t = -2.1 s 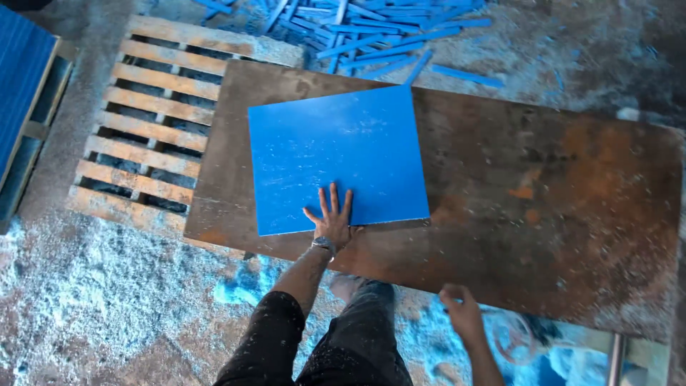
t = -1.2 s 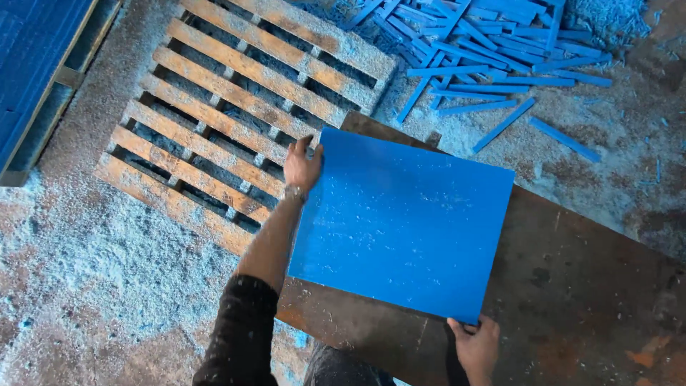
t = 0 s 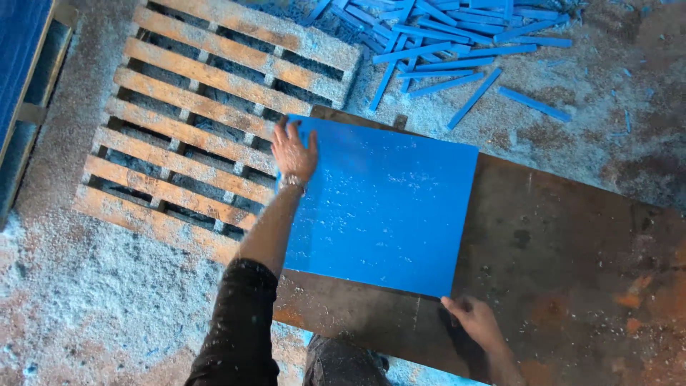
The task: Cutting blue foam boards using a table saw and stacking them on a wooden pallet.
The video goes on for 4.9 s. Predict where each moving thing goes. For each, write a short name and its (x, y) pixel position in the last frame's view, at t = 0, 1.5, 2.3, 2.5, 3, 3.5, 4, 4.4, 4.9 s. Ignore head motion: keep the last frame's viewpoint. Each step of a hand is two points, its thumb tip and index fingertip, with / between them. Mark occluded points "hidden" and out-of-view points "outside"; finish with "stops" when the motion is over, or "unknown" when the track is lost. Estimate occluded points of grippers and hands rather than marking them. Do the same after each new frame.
left hand: (314, 132)/(297, 123) outside outside outside outside outside outside outside outside
right hand: (445, 300)/(456, 315) outside outside outside outside outside outside outside outside

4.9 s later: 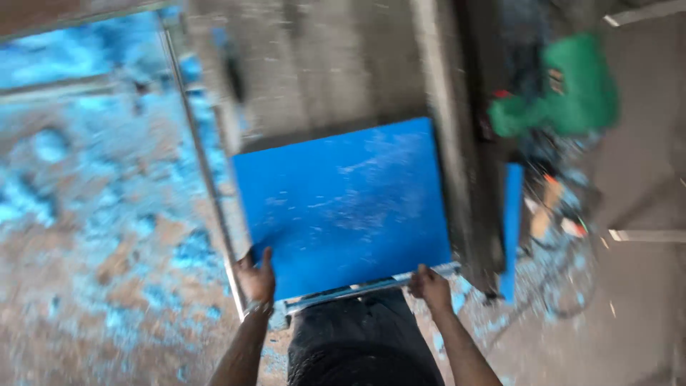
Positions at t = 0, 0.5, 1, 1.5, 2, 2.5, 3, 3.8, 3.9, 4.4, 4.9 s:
blue foam board: (343, 209) (362, 193) (362, 178) (347, 181) (345, 180) (354, 174) (346, 171) (350, 161) (349, 159) (349, 151) (345, 141)
left hand: (269, 249)/(242, 250) (287, 234)/(258, 235) (288, 220)/(257, 220) (341, 263)/(321, 217) (354, 262)/(333, 214) (360, 256)/(333, 211) (356, 253)/(332, 206) (355, 242)/(331, 197) (354, 242)/(331, 196) (353, 235)/(330, 188) (352, 225)/(328, 177)
right hand: (420, 265)/(412, 272) (428, 241)/(423, 256) (428, 227)/(424, 240) (382, 255)/(389, 217) (383, 253)/(389, 212) (385, 252)/(390, 212) (385, 245)/(391, 205) (382, 236)/(388, 195) (382, 235)/(388, 194) (381, 226)/(387, 186) (379, 215)/(385, 175)

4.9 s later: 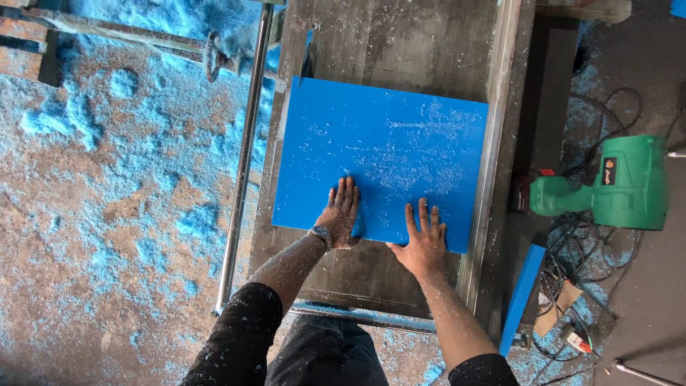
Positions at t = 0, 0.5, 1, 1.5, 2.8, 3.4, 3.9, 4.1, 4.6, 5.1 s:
blue foam board: (381, 163) (382, 153) (382, 145) (382, 134) (382, 104) (394, 84) (387, 68) (385, 59) (398, 33) outside
left hand: (358, 242)/(353, 188) (360, 232)/(355, 178) (360, 221)/(356, 166) (362, 210)/(357, 155) (366, 174)/(361, 118) (368, 159)/(366, 101) (368, 141)/(366, 83) (368, 132)/(366, 73) (372, 101)/(372, 39) (410, 167)/(385, 118)
right hand: (388, 243)/(408, 205) (390, 233)/(409, 194) (391, 223)/(410, 183) (392, 212)/(411, 172) (396, 178)/(415, 134) (400, 159)/(419, 116) (400, 141)/(421, 96) (400, 133)/(420, 88) (406, 104)/(426, 55) (414, 40)/outside

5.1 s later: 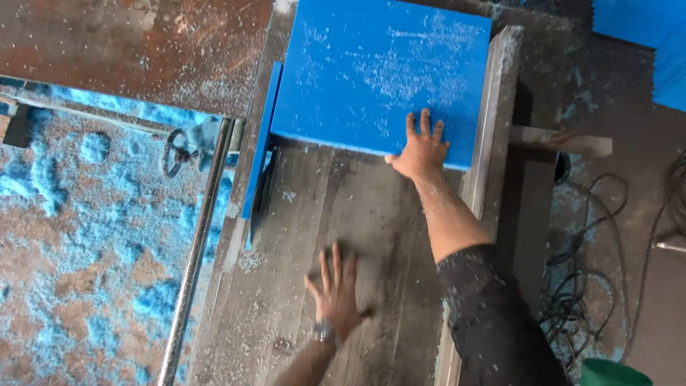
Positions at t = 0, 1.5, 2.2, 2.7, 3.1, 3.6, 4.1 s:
blue foam board: (381, 77) (401, 35) stops
thin blue foam strip: (263, 139) (263, 139) (263, 139) (263, 139) (263, 139) (247, 95) outside
left hand: (376, 311)/(350, 250) outside (21, 324)/(37, 308) (98, 144)/(111, 141) (251, 82)/(271, 80) (227, 34)/(244, 35) outside
right hand: (385, 161)/(409, 115) outside (189, 347)/(198, 357) (70, 176)/(75, 164) (124, 221)/(135, 228) (114, 186)/(127, 196) (173, 93)/(207, 104)

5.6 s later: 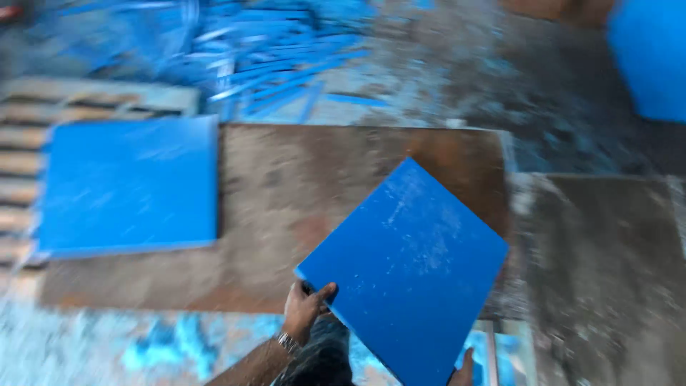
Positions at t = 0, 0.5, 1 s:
blue foam board: (407, 273) (251, 303) (195, 301)
left hand: (332, 284)/(321, 279) outside outside

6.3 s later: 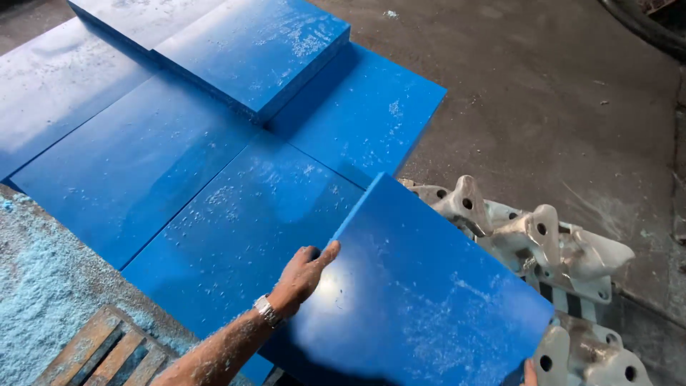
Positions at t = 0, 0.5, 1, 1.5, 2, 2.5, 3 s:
blue foam board: (413, 300) (394, 217) (391, 140) (372, 110) (373, 97) (370, 98) (367, 96)
left hand: (338, 245)/(312, 273) (294, 193)/(297, 213) (314, 165)/(318, 174) (327, 158)/(328, 168) (339, 140)/(310, 151) stops
right hand: (523, 368)/(509, 357) (489, 192)/(471, 201) (440, 81)/(443, 101) (401, 41)/(408, 57) (409, 53)/(401, 54) (411, 56)/(402, 55) (405, 57)/(398, 55)

